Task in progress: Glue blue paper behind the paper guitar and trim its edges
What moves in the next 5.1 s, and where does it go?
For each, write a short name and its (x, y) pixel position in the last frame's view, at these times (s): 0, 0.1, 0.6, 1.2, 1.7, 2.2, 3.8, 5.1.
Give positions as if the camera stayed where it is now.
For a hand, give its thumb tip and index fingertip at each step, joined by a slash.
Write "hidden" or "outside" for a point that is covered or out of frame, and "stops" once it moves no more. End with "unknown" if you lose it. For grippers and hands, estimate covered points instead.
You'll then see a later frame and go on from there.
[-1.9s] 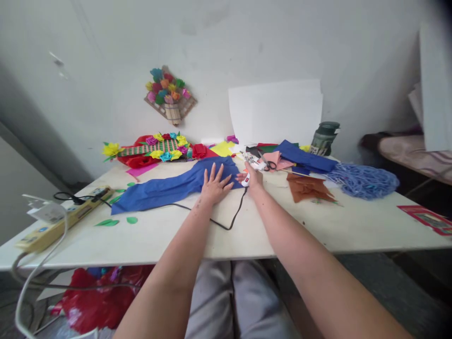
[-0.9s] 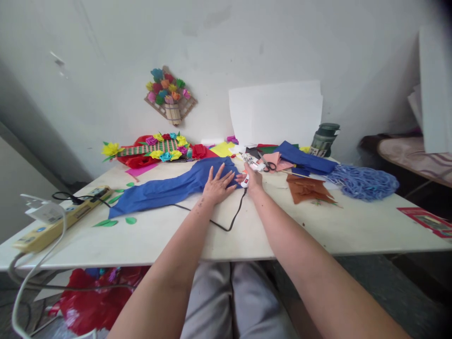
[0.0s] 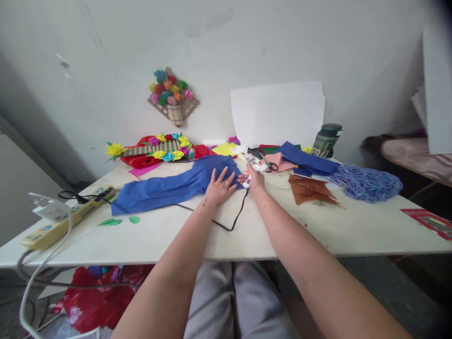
long blue paper sheet: (184, 186) (184, 186) (186, 185) (186, 184) (188, 181) (188, 182) (204, 180) (207, 176)
left hand: (236, 186)/(238, 175) (234, 184)/(236, 172) (222, 191)/(224, 181) (222, 189)/(223, 178) (192, 179)/(186, 170) (186, 179)/(179, 174) (216, 184)/(215, 180) (218, 178)/(215, 179)
right hand: (247, 164)/(244, 168) (247, 164)/(244, 168) (247, 164)/(245, 168) (246, 164)/(245, 168) (249, 162)/(248, 168) (245, 164)/(245, 168) (241, 162)/(236, 161) (237, 166)/(237, 168)

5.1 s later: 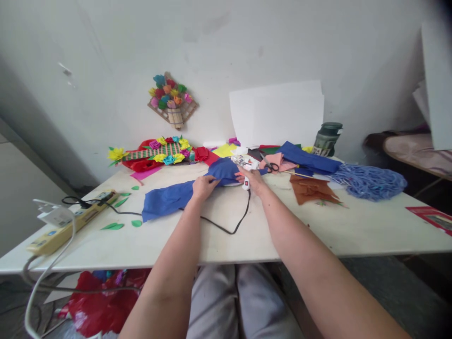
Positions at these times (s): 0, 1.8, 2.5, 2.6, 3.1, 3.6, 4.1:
white hot glue gun: (249, 164) (248, 170) (246, 170) (243, 168) (231, 167) (236, 165) (237, 166)
left hand: (219, 180)/(216, 181) (216, 190)/(219, 181) (215, 185)/(218, 180) (213, 184)/(217, 179) stops
right hand: (238, 167)/(237, 169) (242, 179)/(244, 184) (240, 178)/(243, 184) (237, 177)/(237, 180) (223, 173)/(222, 173) (227, 169)/(226, 173) (228, 170)/(228, 173)

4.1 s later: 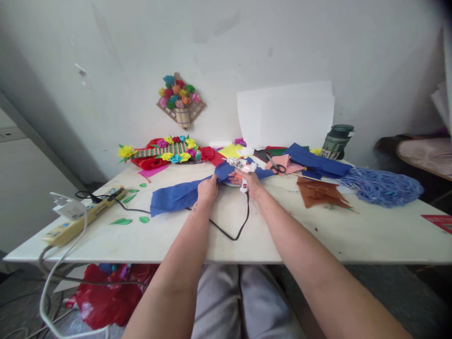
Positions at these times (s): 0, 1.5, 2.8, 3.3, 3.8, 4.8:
white hot glue gun: (244, 167) (245, 167) (236, 174) (234, 176) (232, 182) (224, 186)
long blue paper sheet: (213, 180) (213, 180) (214, 171) stops
left hand: (217, 184)/(217, 179) (220, 186)/(222, 178) (217, 174)/(215, 178) stops
right hand: (235, 170)/(234, 173) (236, 171)/(235, 174) (235, 183)/(235, 182) (233, 184)/(233, 183) (236, 188)/(235, 183) (230, 189)/(231, 182)

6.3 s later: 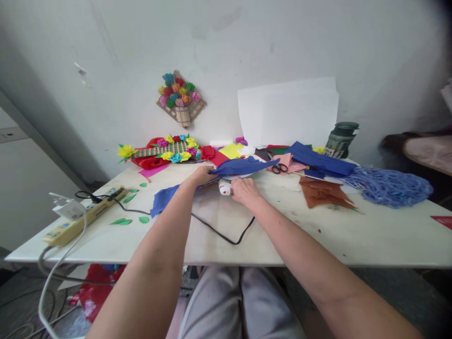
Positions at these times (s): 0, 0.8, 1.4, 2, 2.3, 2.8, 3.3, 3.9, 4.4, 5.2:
white hot glue gun: (225, 187) (226, 187) (237, 179) (236, 179) (235, 179) (246, 174) (254, 164) (246, 167) (246, 170) (249, 165)
long blue paper sheet: (215, 173) (214, 173) (215, 173) (214, 174) (214, 174) (216, 174) (214, 182) stops
left hand: (218, 176)/(218, 175) (218, 177)/(219, 176) (219, 178)/(219, 176) (219, 177)/(217, 180) (219, 177)/(216, 180) (220, 180)/(218, 180) (220, 186)/(225, 180) (220, 180)/(222, 176) (224, 185)/(221, 179) (229, 187)/(223, 179)
right hand: (234, 192)/(233, 185) (234, 192)/(233, 185) (243, 185)/(242, 184) (240, 185)/(239, 184) (238, 185)/(238, 184) (246, 186)/(249, 188) (242, 172)/(244, 175) (237, 177)/(238, 177) (236, 181)/(239, 181) (241, 174)/(241, 175)

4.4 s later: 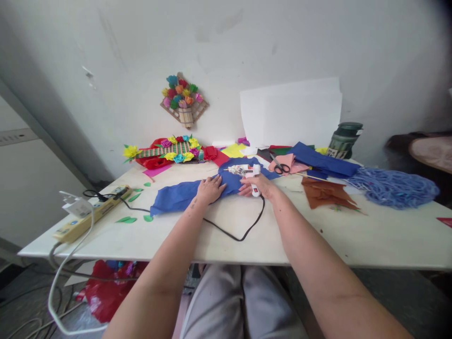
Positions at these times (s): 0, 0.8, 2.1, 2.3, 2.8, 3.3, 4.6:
white hot glue gun: (248, 170) (251, 165) (254, 164) (254, 164) (252, 165) stops
right hand: (238, 181)/(241, 181) (243, 174)/(243, 175) stops

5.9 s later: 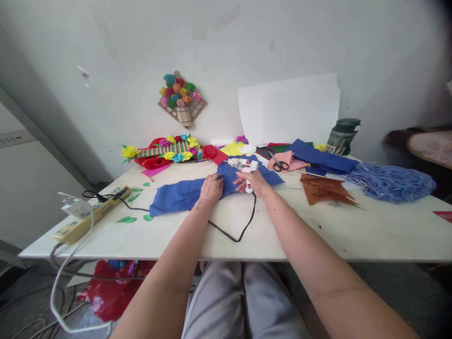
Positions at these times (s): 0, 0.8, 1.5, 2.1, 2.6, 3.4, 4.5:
white hot glue gun: (246, 166) (246, 166) (244, 169) (244, 167) (247, 171) (241, 179) (249, 167)
left hand: (223, 183)/(226, 180) (223, 182)/(225, 180) (220, 182)/(219, 173) (225, 193)/(225, 180) (218, 182)/(220, 178) (219, 180)/(221, 178) (230, 186)/(226, 179)
right hand: (236, 173)/(237, 176) (237, 173)/(237, 176) (235, 176)/(235, 179) (235, 175)/(233, 172) (243, 182)/(245, 186) (245, 189)/(245, 189) (241, 177)/(244, 180)

